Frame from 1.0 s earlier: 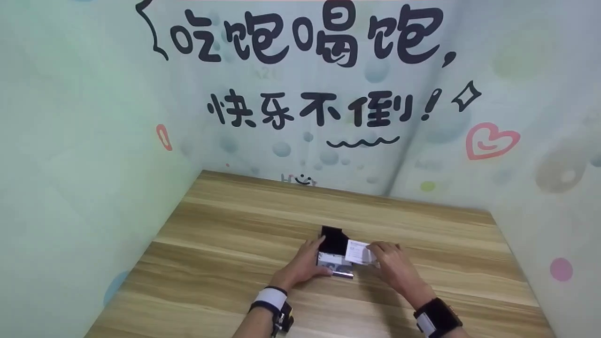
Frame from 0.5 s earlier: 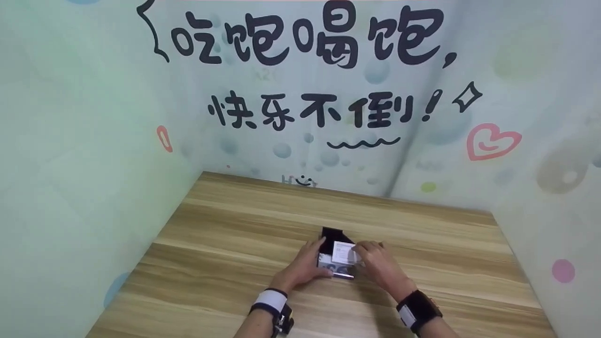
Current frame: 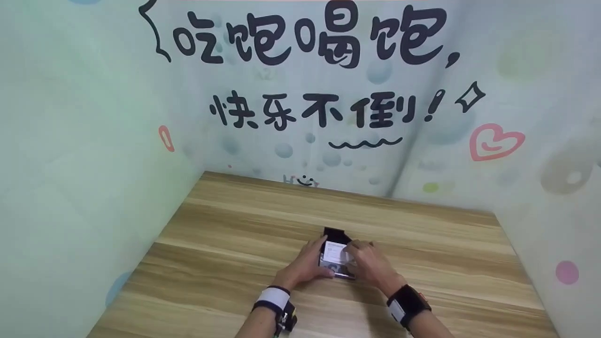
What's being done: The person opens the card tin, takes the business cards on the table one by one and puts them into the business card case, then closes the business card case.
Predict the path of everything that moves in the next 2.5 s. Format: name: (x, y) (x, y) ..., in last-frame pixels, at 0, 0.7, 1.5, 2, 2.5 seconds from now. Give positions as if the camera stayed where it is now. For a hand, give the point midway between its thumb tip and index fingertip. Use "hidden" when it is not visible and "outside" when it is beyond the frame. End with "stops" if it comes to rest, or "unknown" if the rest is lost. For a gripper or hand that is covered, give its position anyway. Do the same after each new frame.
right hand: (345, 251) (343, 254) (342, 262) (352, 242) unknown

